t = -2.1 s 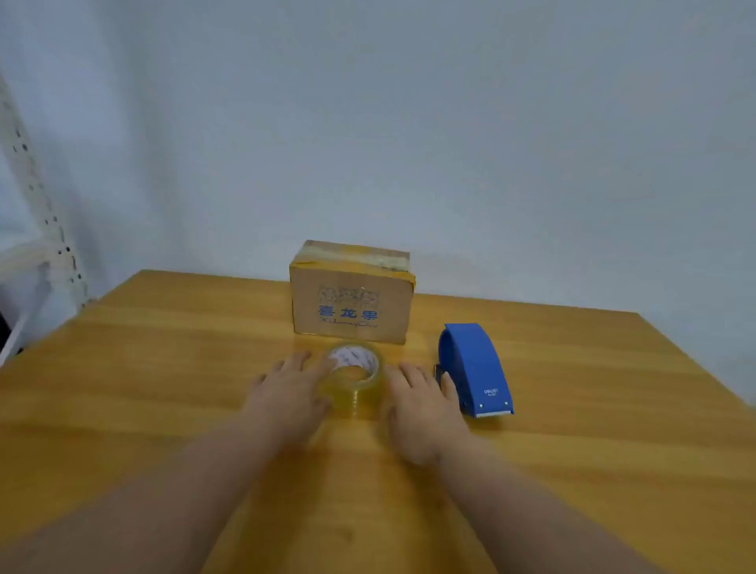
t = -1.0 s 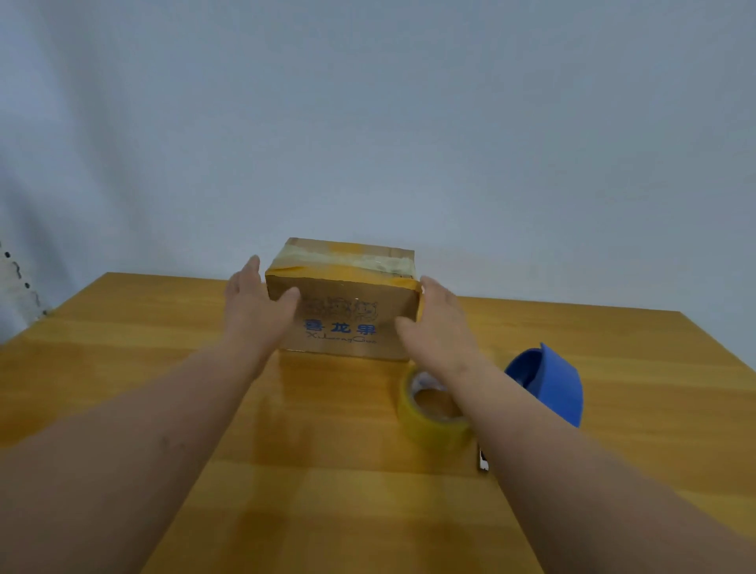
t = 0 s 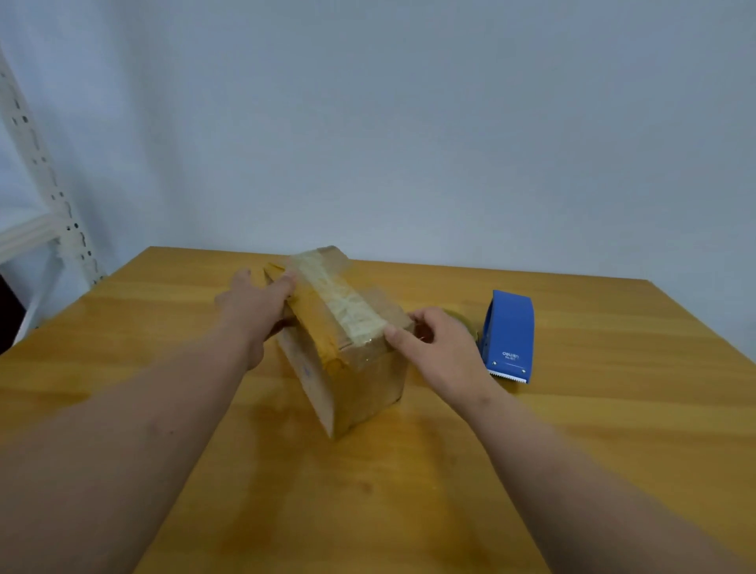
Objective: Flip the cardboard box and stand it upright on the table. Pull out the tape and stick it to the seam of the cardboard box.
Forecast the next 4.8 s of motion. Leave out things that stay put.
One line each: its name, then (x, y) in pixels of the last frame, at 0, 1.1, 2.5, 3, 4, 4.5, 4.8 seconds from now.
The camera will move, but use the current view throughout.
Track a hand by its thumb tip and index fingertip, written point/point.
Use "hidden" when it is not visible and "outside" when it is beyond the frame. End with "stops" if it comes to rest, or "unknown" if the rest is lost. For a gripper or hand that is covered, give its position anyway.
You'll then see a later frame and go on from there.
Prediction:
brown cardboard box: (340, 341) (347, 330) stops
roll of clear yellowish tape: (456, 328) (428, 336) (401, 467) (344, 442) (359, 413) (359, 417) (351, 421)
left hand: (295, 264)/(253, 265) (313, 285)/(326, 264) (393, 392)/(393, 410) (326, 337)/(326, 356) (346, 285)/(339, 285) (344, 294)/(347, 287) (338, 288)/(363, 295)
right hand: (385, 325)/(397, 315) (439, 354)/(429, 339) (383, 453)/(391, 415) (322, 440)/(340, 450) (344, 368)/(371, 351) (342, 372)/(368, 354) (336, 379)/(360, 356)

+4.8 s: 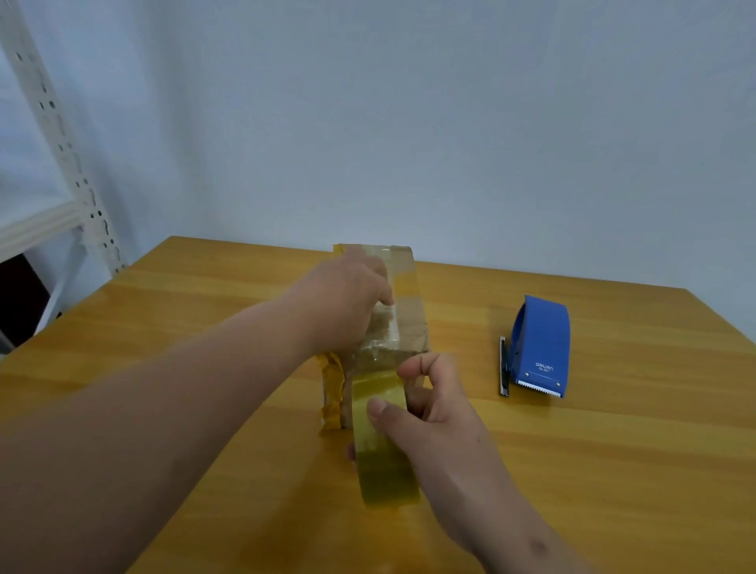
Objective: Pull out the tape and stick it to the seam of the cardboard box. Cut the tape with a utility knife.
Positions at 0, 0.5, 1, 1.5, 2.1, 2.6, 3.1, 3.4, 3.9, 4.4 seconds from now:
brown cardboard box: (383, 331) (383, 331) (383, 331) (376, 336) (389, 312) (390, 303) stops
roll of clear yellowish tape: (384, 438) (380, 437) (370, 433) (362, 470) (389, 430) (383, 445) (382, 439) stops
slim metal utility knife: (503, 366) (503, 366) (503, 366) (503, 366) (503, 366) (503, 366) (503, 366) (503, 366) (484, 372) (461, 379)
blue tape dispenser: (540, 347) (540, 347) (540, 347) (540, 347) (540, 347) (540, 347) (540, 347) (540, 347) (542, 336) (526, 329)
left hand: (368, 291)/(392, 298) (375, 327)/(389, 299) (357, 338)/(386, 314) (353, 331)/(388, 316) (367, 306)/(396, 288) (369, 297)/(395, 279) (375, 342)/(356, 363) (403, 374)/(384, 372) (401, 376)/(385, 373) (396, 377)/(383, 374)
right hand: (370, 393)/(396, 369) (367, 403)/(391, 372) (359, 413)/(386, 385) (357, 437)/(342, 444) (379, 401)/(369, 408) (393, 381)/(408, 385) (396, 377)/(406, 364) (460, 360)/(459, 350) (507, 387)/(499, 380) (450, 393)/(450, 392)

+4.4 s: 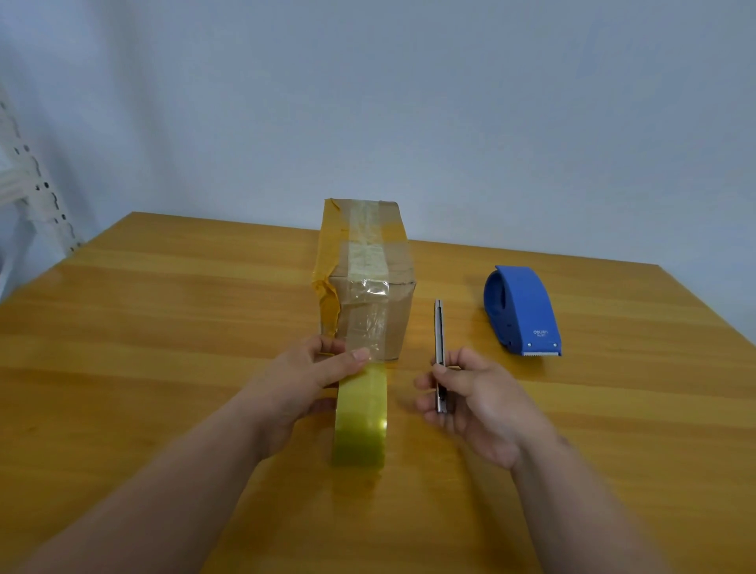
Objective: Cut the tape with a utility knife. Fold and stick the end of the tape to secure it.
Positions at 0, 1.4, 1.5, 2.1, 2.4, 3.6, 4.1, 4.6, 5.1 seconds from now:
slim metal utility knife: (439, 355) (409, 303) (401, 307) (379, 304) (375, 310) (452, 358) (432, 371) (471, 385) (471, 385)
left hand: (372, 354)/(360, 352) (369, 361)/(353, 327) (370, 361)/(354, 327) (370, 342)/(356, 326) (371, 345)/(355, 322) (367, 350)/(365, 345) (356, 344)/(363, 352) (347, 335)/(350, 344) (355, 336)/(358, 350)
right hand: (428, 369)/(428, 368) (439, 301)/(444, 325) (432, 296)/(439, 320) (419, 287)/(418, 306) (424, 297)/(420, 321) (475, 348)/(481, 368) (449, 367)/(449, 362) (392, 336)/(385, 348) (365, 356)/(358, 363)

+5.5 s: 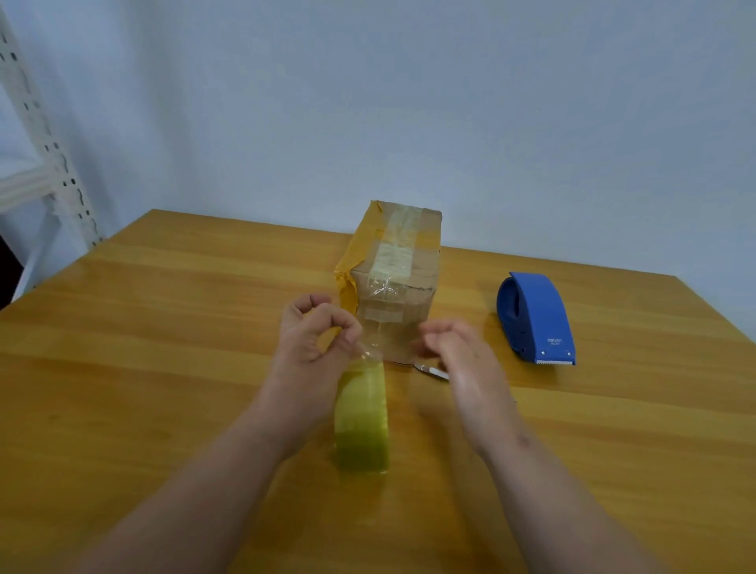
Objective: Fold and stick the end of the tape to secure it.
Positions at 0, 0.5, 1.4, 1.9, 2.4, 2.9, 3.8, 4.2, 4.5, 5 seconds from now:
roll of clear yellowish tape: (361, 418) (318, 404) (362, 418) (375, 424) (374, 425) (374, 426) (368, 426) (371, 432) (368, 435) (370, 429)
left hand: (359, 333)/(363, 346) (332, 314)/(330, 321) (362, 327)/(362, 333) (370, 338)/(365, 296) (369, 349)/(378, 342) (367, 345)/(372, 341) (352, 333)/(366, 333) (374, 348)/(366, 364) (362, 340)/(364, 357) (370, 361)/(370, 366)
right hand: (421, 331)/(411, 328) (416, 283)/(454, 266) (367, 348)/(375, 332) (390, 349)/(390, 350) (387, 357)/(383, 334) (384, 354)/(378, 342) (385, 345)/(393, 369) (376, 343)/(384, 367) (377, 344)/(391, 374) (380, 353)/(378, 368)

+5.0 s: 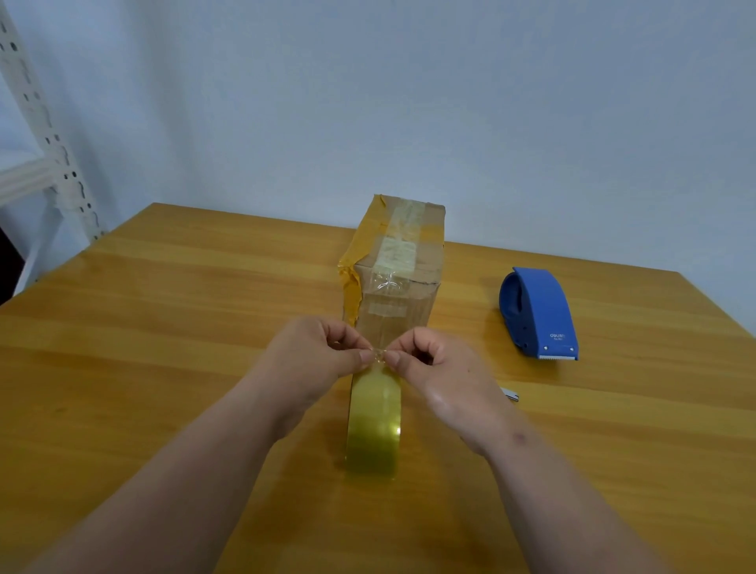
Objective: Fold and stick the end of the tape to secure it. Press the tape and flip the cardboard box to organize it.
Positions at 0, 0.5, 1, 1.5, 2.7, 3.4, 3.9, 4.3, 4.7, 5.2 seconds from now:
roll of clear yellowish tape: (374, 423) (379, 426) (372, 435) (481, 357) (496, 317) stops
left hand: (374, 355)/(374, 360) (377, 361)/(378, 370) (382, 373)/(382, 375) (360, 296)/(350, 265) (390, 287)/(380, 276) (384, 313)/(380, 278) (383, 322)/(379, 275) (383, 322)/(379, 273) (388, 292)/(380, 279) (390, 285)/(377, 281)
right hand: (384, 348)/(382, 363) (396, 366)/(391, 382) (381, 369)/(384, 370) (473, 333)/(478, 300) (403, 283)/(420, 257) (397, 319)/(424, 260) (404, 323)/(425, 261) (392, 322)/(424, 259) (398, 296)/(420, 262) (406, 281)/(419, 261)

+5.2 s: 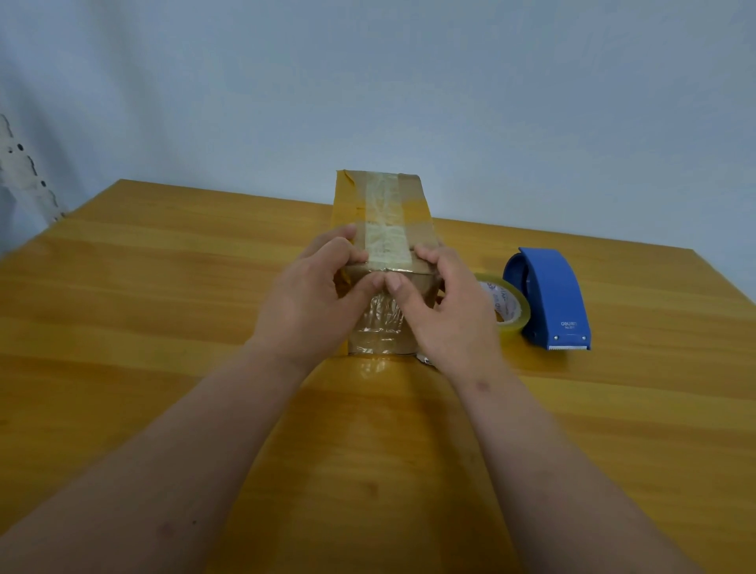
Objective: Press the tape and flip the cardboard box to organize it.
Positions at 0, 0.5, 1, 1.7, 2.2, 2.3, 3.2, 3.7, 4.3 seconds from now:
brown cardboard box: (384, 262) (383, 260) (351, 258) (353, 241) (377, 209) (380, 209) (382, 221) stops
slim metal utility knife: (426, 361) (426, 361) (426, 361) (426, 361) (426, 361) (426, 361) (457, 368) (449, 362) (445, 372)
left hand: (377, 275)/(363, 270) (366, 285)/(368, 252) (371, 290)/(371, 242) (317, 253)/(316, 193) (360, 234)/(343, 179) (362, 241)/(348, 184) (348, 331)/(340, 284) (356, 354)/(357, 320) (356, 354)/(357, 327)
right hand: (396, 270)/(411, 246) (412, 275)/(411, 237) (389, 304)/(453, 238) (391, 283)/(404, 218) (437, 245)/(447, 178) (446, 242)/(451, 202) (455, 364)/(433, 369) (443, 365)/(423, 366) (437, 388)/(415, 372)

